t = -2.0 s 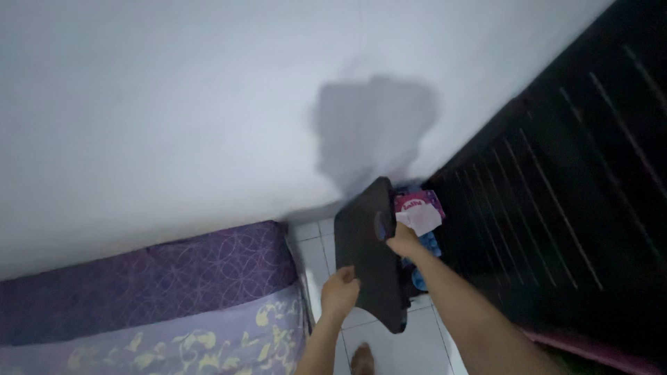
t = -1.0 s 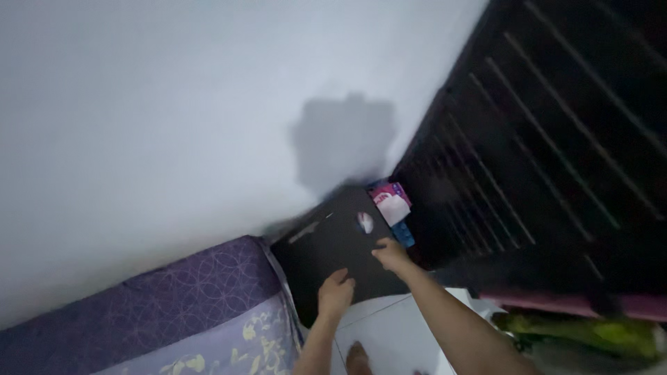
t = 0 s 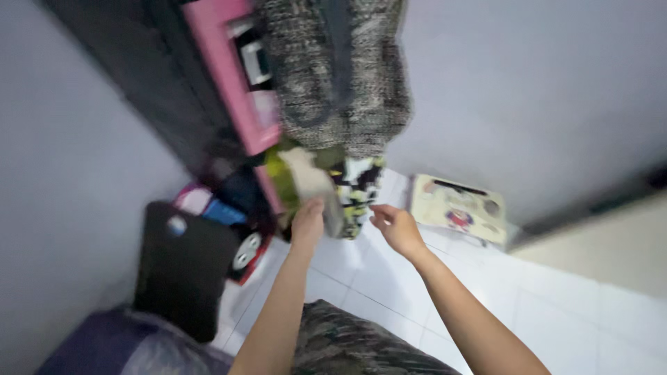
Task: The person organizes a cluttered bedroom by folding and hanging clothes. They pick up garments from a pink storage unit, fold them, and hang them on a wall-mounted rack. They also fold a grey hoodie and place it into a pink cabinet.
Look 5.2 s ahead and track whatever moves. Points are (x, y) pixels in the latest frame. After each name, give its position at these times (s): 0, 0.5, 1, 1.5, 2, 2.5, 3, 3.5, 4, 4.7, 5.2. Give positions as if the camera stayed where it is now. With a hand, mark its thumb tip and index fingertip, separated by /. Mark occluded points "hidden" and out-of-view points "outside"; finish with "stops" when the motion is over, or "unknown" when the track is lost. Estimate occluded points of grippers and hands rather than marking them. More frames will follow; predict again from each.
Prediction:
cream cartoon folding lap table: (459, 208) (459, 208) (459, 208) (459, 208) (459, 208) (459, 208) (454, 210) (490, 183) (508, 184) (490, 155) (474, 174)
left hand: (319, 204)/(321, 199) (401, 162)/(402, 162) (455, 158)/(452, 162) (491, 192)/(491, 199) (467, 206)/(462, 207) (455, 209)/(450, 207) (454, 206)/(443, 202) (521, 160)/(514, 152) (490, 173)/(490, 173) (487, 122)/(469, 134) (455, 176)/(452, 175)
right hand: (371, 217)/(371, 206) (468, 193)/(469, 187) (540, 191)/(539, 188) (554, 207)/(548, 207) (494, 224)/(490, 222) (475, 223)/(479, 229) (466, 206)/(476, 216) (473, 186)/(470, 181) (509, 200)/(499, 189) (515, 145)/(515, 142) (521, 131)/(526, 98)

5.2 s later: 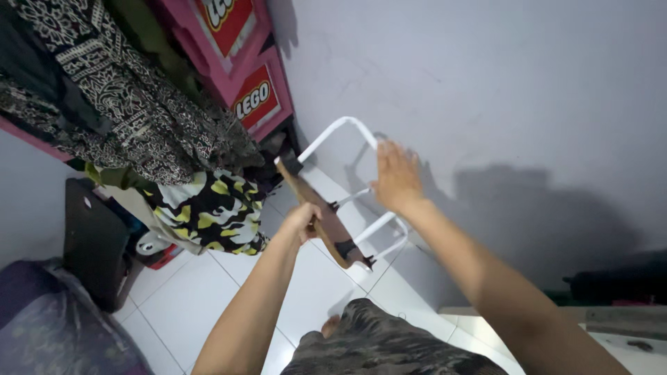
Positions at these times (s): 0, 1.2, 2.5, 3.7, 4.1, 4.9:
cream cartoon folding lap table: (325, 217) (301, 225) (320, 247) (49, 294) (29, 263) (54, 257)
left hand: (319, 214)/(320, 211) (246, 237)/(255, 227) (313, 240)/(322, 247) (22, 346)/(23, 342) outside (16, 284)/(28, 283)
right hand: (372, 182)/(382, 144) (418, 184)/(424, 183) (288, 248)/(303, 237) (41, 262)/(58, 265) (19, 240)/(34, 242) (59, 240)/(71, 240)

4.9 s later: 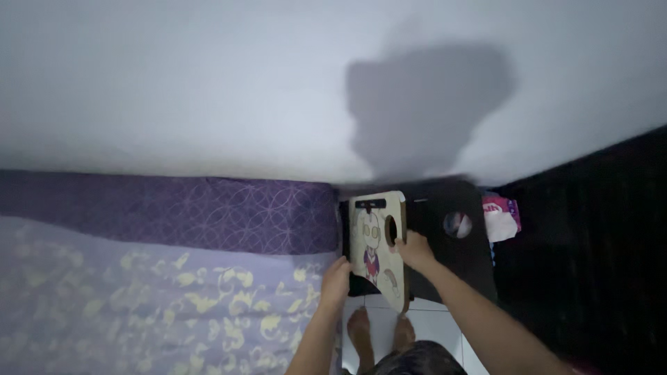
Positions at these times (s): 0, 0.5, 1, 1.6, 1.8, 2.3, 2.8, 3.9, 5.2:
cream cartoon folding lap table: (377, 248) (375, 235) (399, 225) stops
left hand: (347, 266)/(345, 257) (369, 257)/(367, 248) (412, 245)/(409, 234) outside outside outside outside outside unknown
right hand: (398, 239)/(400, 240) (401, 229)/(400, 216) (454, 228)/(456, 215) outside outside outside outside unknown

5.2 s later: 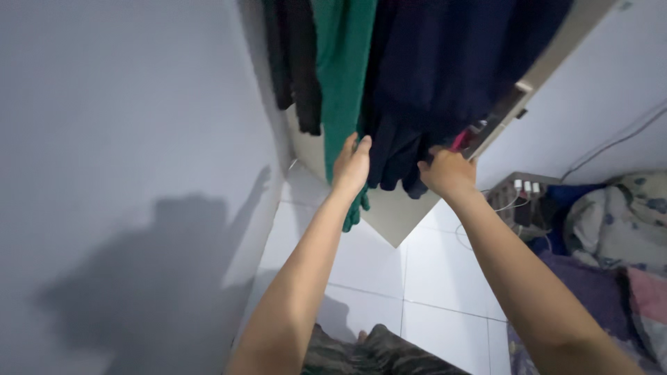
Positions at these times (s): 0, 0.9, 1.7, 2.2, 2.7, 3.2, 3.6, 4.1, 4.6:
left hand: (366, 137)/(355, 132) (472, 67)/(444, 92) (467, 77)/(436, 64) (318, 180)/(282, 185) outside outside outside unknown
right hand: (422, 166)/(434, 151) (475, 100)/(500, 63) (455, 114)/(481, 77) (371, 152)/(368, 102) (246, 354)/(201, 318) outside outside unknown

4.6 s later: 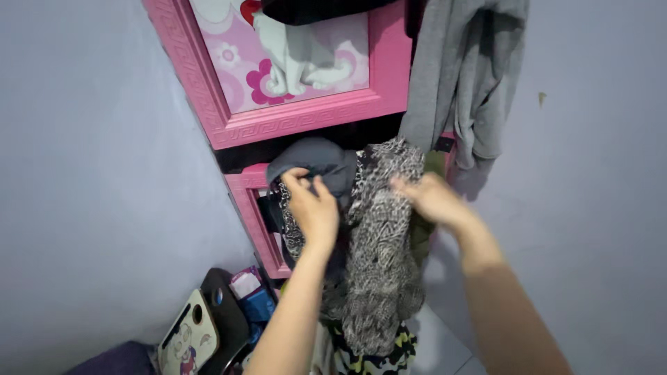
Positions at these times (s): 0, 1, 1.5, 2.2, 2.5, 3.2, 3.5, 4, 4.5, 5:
black and white patterned shirt: (380, 234) (394, 224) (542, 208) (618, 350) outside outside outside hidden hidden hidden
left hand: (318, 175)/(302, 170) (330, 210)/(322, 167) (343, 208)/(328, 165) (544, 284)/(569, 296) outside unknown
right hand: (394, 181)/(408, 202) (373, 207)/(396, 182) (633, 174)/outside outside outside unknown

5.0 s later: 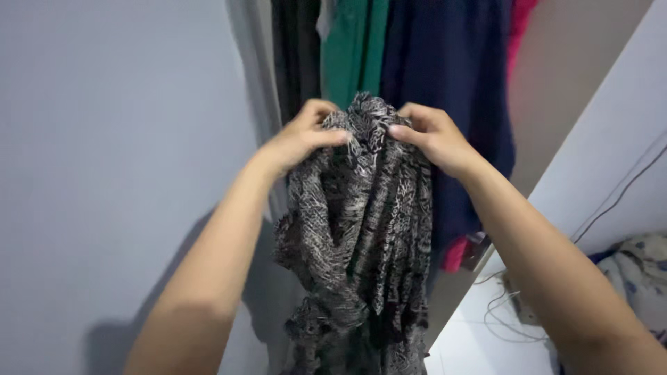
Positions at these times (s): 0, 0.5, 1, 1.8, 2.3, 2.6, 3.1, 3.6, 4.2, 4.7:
black and white patterned shirt: (360, 234) (423, 242) (412, 183) (339, 85) (394, 34) (396, 40) (376, 72) (363, 76) (359, 107) (359, 107)
left hand: (347, 138)/(337, 110) (394, 162)/(389, 165) (439, 92)/(434, 89) (319, 4)/outside outside outside (379, 9)/outside (367, 192)/(379, 171) (401, 207)/(398, 178) (419, 191)/(395, 173)
right hand: (389, 133)/(392, 134) (450, 139)/(457, 129) (433, 100)/(437, 68) outside outside outside outside (379, 164)/(394, 148) (450, 203)/(456, 201) (446, 212)/(435, 217)

